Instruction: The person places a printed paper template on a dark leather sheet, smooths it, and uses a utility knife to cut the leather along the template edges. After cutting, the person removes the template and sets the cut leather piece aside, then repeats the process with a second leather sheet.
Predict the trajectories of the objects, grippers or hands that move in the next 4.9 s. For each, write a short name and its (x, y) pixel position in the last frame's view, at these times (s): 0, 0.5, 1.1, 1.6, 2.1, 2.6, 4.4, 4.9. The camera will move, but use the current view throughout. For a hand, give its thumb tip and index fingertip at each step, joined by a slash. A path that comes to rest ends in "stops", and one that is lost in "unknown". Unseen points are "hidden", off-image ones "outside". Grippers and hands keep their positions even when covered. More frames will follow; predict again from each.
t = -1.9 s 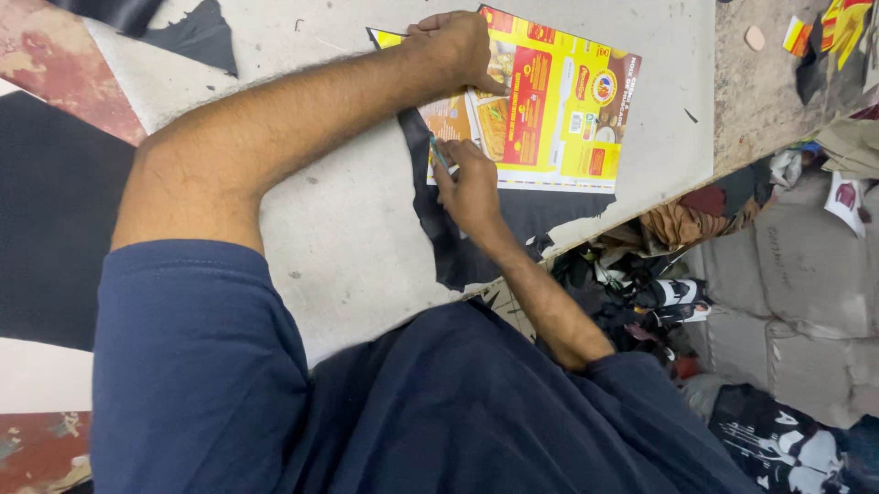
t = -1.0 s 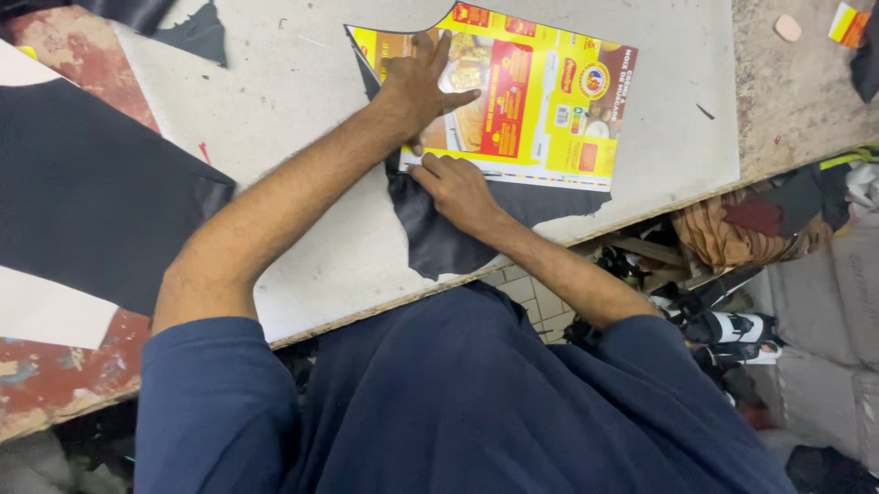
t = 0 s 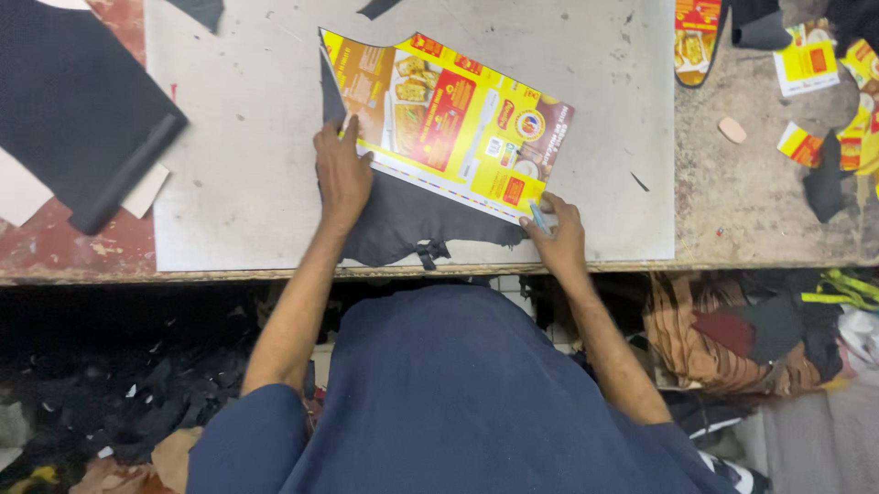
large yellow printed template: (450, 126) (521, 120) (733, 121) outside outside stops
teal utility knife: (540, 217) (580, 233) (622, 250) (788, 230) (572, 173) (484, 178) (627, 200) (660, 118)
dark grey leather sheet: (412, 217) (412, 217) (412, 217) (412, 217) (412, 217) (431, 193) hidden hidden
black cut leather panel: (80, 110) (80, 110) (108, 95) (429, 182) (461, 172) (440, 130) hidden hidden
triangular dark leather offcut: hidden hidden hidden hidden hidden hidden (485, 216) (391, 197)
small tongue-shaped template: (695, 38) (695, 38) (695, 38) (695, 38) (695, 38) (695, 38) (695, 38) (683, 22)
left hand: (363, 155)/(353, 118) (325, 137)/(309, 103) (156, 110)/(148, 97) (479, 137)/(483, 108) (493, 183)/(458, 155) (376, 73)/(357, 24) unknown
right hand: (529, 221)/(550, 195) (596, 166)/(597, 157) (684, 209)/(693, 207) (859, 185)/outside (594, 169)/(570, 149) (481, 183)/(476, 150) (632, 197)/(638, 185) (657, 66)/(696, 52)

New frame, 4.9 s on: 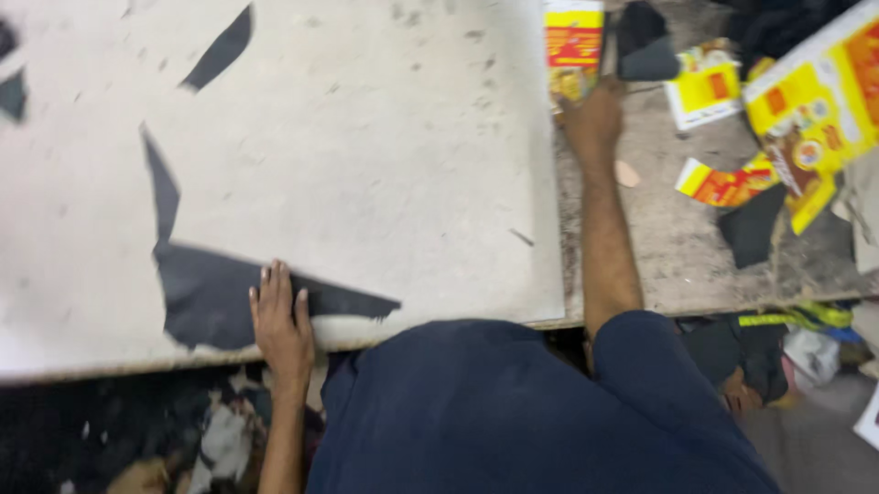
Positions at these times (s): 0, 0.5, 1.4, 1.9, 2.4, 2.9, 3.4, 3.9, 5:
teal utility knife: (554, 165) (587, 70) (629, 54) (309, 317) (317, 321) (324, 326) (322, 322) (193, 312) (385, 285)
triangular dark leather offcut: (233, 295) (238, 302) (253, 295) (239, 324) (221, 333) (217, 338) stops
small tongue-shaped template: (574, 55) (575, 41) (588, 38) (224, 284) (218, 296) (223, 300) (218, 299) (266, 290) (255, 297)
left hand: (308, 288)/(289, 261) (373, 332)/(332, 291) (187, 312)/(183, 274) (154, 297)/(144, 266) (189, 312)/(199, 271) (195, 316)/(202, 274) (187, 309)/(196, 275) (244, 267)/(298, 274) (234, 279)/(307, 293)
right hand: (559, 99)/(599, 82) (561, 78)/(597, 57) (610, 48)/(621, 41) (304, 307)/(272, 289) (302, 315)/(304, 297) (310, 317)/(313, 302) (307, 316)/(313, 299) (203, 315)/(194, 305) (346, 310)/(331, 305)

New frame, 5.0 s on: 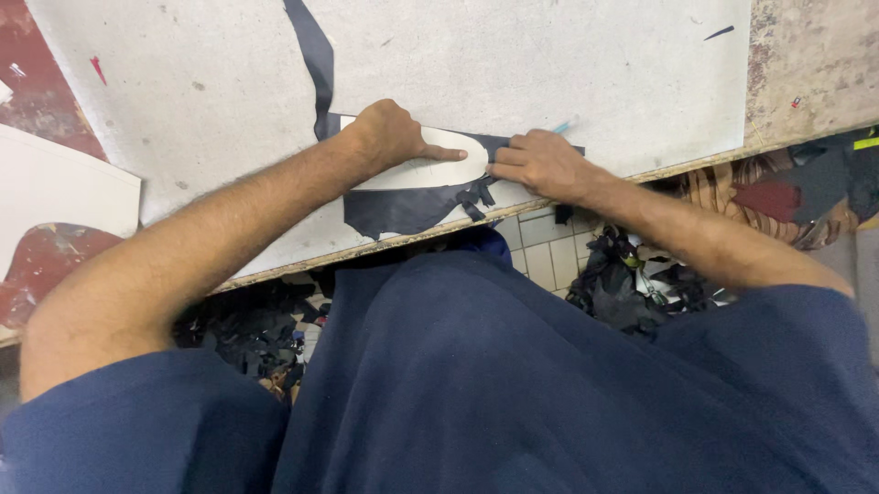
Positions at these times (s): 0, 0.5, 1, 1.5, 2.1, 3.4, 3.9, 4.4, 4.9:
teal utility knife: (552, 133) (507, 142) (473, 136) hidden hidden (568, 92) (736, 187) (779, 74) (791, 41)
triangular dark leather offcut: (405, 209) (405, 209) (405, 209) (412, 210) (438, 241) hidden hidden hidden hidden
small tongue-shaped template: (426, 162) (431, 158) (430, 156) (433, 156) (418, 149) (428, 149) (661, 100) outside outside
small tongue-shaped leather piece: hidden hidden hidden hidden (423, 120) (438, 175) (626, 120) outside outside
left hand: (381, 152)/(461, 158) (382, 147)/(474, 159) (384, 150)/(477, 153) (381, 158)/(477, 149) (392, 159)/(472, 142) (415, 161)/(415, 109) (648, 110)/(655, 95) (574, 9)/outside unknown
right hand: (505, 170)/(489, 166) (507, 148)/(500, 142) (492, 147)/(481, 134) (491, 180)/(495, 169) (580, 168)/(580, 158) (534, 89)/(530, 76) (720, 186)/(727, 172) (755, 85)/(771, 62) (847, 49)/outside

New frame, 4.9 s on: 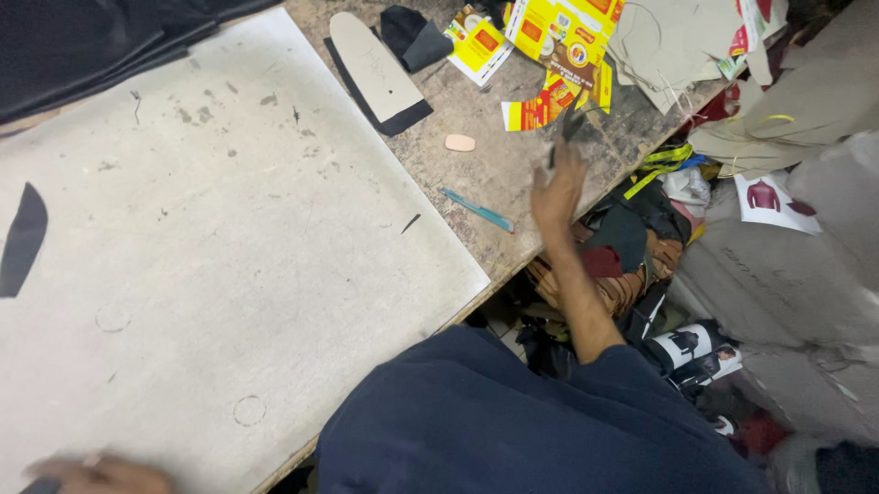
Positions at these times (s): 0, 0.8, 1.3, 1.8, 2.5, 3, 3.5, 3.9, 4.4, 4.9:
right hand: (533, 173)/(552, 146) (331, 349)/(312, 354) outside outside outside (87, 144)/(44, 128) (56, 53)/(34, 43) outside/(60, 480) (221, 329)/(224, 298) (56, 404)/(35, 361)

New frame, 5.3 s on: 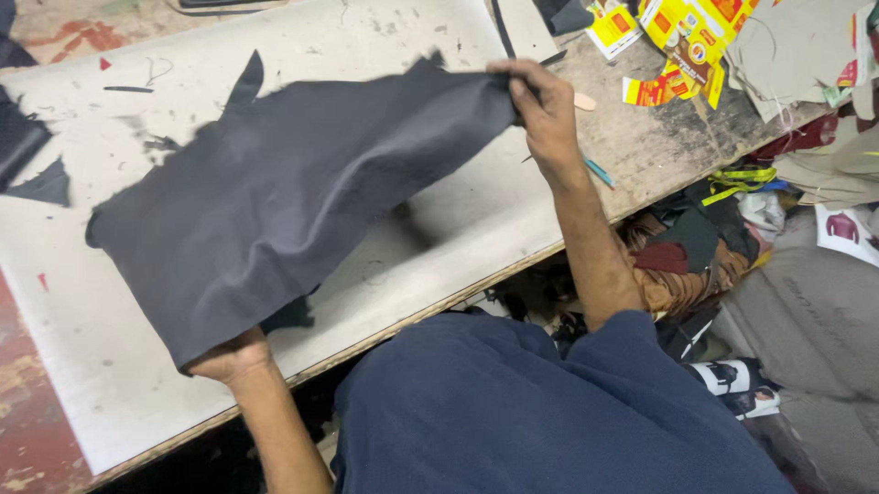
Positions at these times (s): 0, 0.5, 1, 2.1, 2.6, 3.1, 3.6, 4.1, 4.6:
wide dark leather hide: (288, 199) (347, 242) (344, 245) (341, 251) (315, 105) (326, 239) (311, 244) (239, 263) (303, 233)
left hand: (162, 336)/(172, 289) (132, 421)/(122, 356) (134, 382)/(82, 407) (108, 392)/(74, 403) unknown
right hand: (506, 87)/(491, 76) (540, 199)/(526, 192) (536, 195)/(523, 190) (531, 200)/(519, 194) (564, 103)/(556, 90) (522, 202)/(509, 194) (490, 180)/(480, 167) (388, 216)/(385, 193) (408, 221)/(411, 218)

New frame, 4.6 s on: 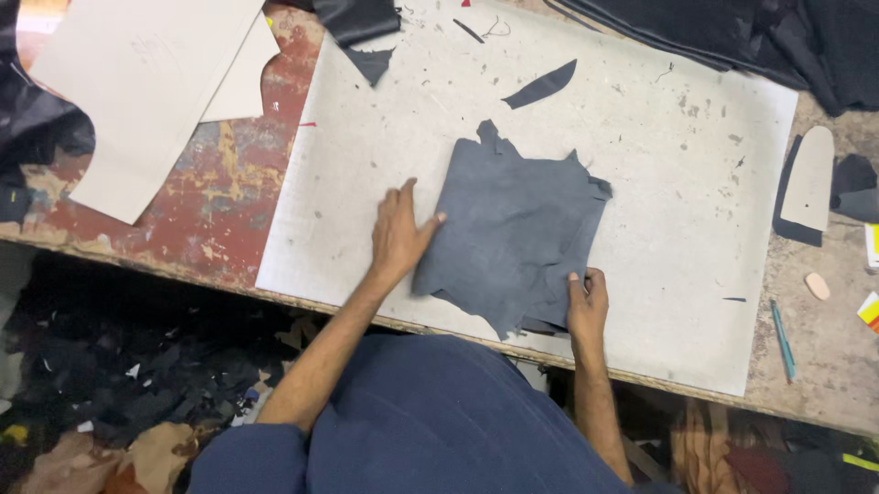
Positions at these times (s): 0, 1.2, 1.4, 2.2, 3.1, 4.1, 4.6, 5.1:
large white card pattern: (144, 75) (144, 75) (144, 75) (105, 45) (140, 136) stops
wide dark leather hide: (515, 233) outside outside outside hidden hidden hidden hidden
long narrow dark leather hide: (354, 16) (354, 16) (354, 16) (404, 138) (423, 183) (536, 261) (527, 254) (526, 244)
left hand: (442, 217)/(412, 178) (336, 171)/(342, 155) (313, 102)/(311, 76) (232, 42)/(229, 22) (253, 95)/(242, 83) (387, 226)/(347, 210) (374, 182)/(363, 171) (327, 187)/(310, 183)
right hand: (573, 275)/(574, 274) outside/(651, 11) (436, 11)/outside (507, 223)/(483, 209) (607, 252)/(607, 238) (658, 343)/(704, 316) (648, 310)/(671, 281) (601, 280)/(631, 247)

